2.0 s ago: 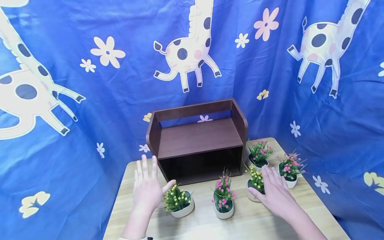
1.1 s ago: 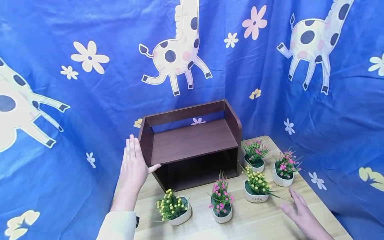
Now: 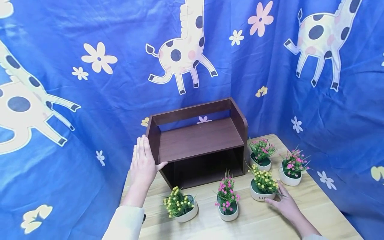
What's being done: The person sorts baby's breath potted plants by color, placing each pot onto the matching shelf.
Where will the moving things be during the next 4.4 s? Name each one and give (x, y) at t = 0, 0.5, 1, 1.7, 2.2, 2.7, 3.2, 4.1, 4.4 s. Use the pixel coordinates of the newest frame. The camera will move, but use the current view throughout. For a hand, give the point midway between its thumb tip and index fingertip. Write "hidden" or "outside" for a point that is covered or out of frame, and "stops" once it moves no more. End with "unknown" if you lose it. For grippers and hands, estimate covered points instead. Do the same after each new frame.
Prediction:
white pot with yellow flowers: (263, 186) (263, 186) (263, 186) (263, 185) (260, 181) (253, 176) (249, 172) (235, 159) (226, 155)
right hand: (263, 190) (259, 186) (260, 188) (258, 186) (255, 183) (249, 177) (245, 173) (229, 161) (221, 157)

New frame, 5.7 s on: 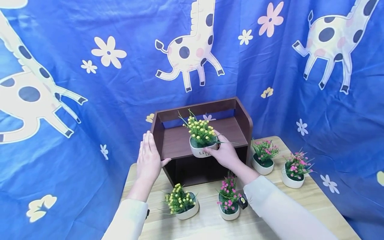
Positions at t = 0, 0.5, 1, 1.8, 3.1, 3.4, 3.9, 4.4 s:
white pot with yellow flowers: (203, 139) (195, 136) (189, 134) (180, 131) stops
right hand: (198, 139) (191, 137) (184, 135) (176, 132) (175, 133) (176, 134) (179, 139) (178, 159)

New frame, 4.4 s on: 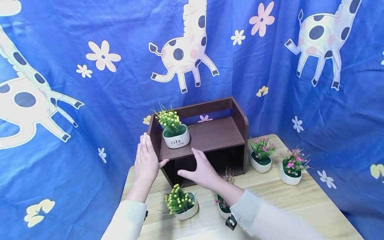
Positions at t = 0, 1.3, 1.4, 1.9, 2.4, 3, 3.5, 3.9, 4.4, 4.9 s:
right hand: (175, 159) (181, 210) (182, 210) (182, 208) (181, 205) (178, 203) (178, 206) stops

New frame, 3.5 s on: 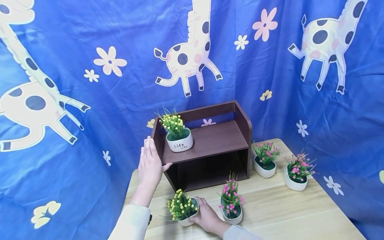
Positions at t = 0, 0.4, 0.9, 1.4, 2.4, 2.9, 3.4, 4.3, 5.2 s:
white pot with yellow flowers: (184, 209) (185, 210) (184, 211) (184, 211) (191, 201) (191, 194) (198, 180) (215, 154) (221, 136)
right hand: (181, 210) (181, 211) (181, 211) (183, 210) (189, 201) (188, 194) (195, 181) (210, 158) (216, 140)

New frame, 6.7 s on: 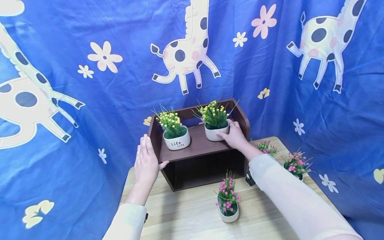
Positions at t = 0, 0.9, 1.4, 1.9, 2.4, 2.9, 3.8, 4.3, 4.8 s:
white pot with pink flowers: (228, 201) (228, 201) (228, 201) (228, 201) (228, 201) (228, 201) (229, 200) (227, 200) (222, 194)
right hand: (212, 125) (216, 126) (215, 138) (223, 158) (230, 185) (231, 203) (223, 206) (221, 206) (215, 200)

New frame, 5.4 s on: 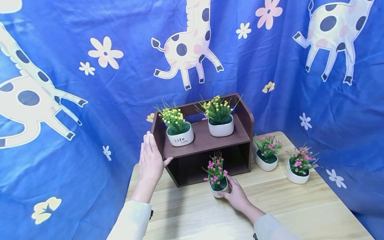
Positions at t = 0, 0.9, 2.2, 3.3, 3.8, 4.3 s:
white pot with pink flowers: (217, 178) (208, 171) (202, 170) (194, 168) stops
right hand: (212, 184) (203, 176) (199, 175) (190, 171) stops

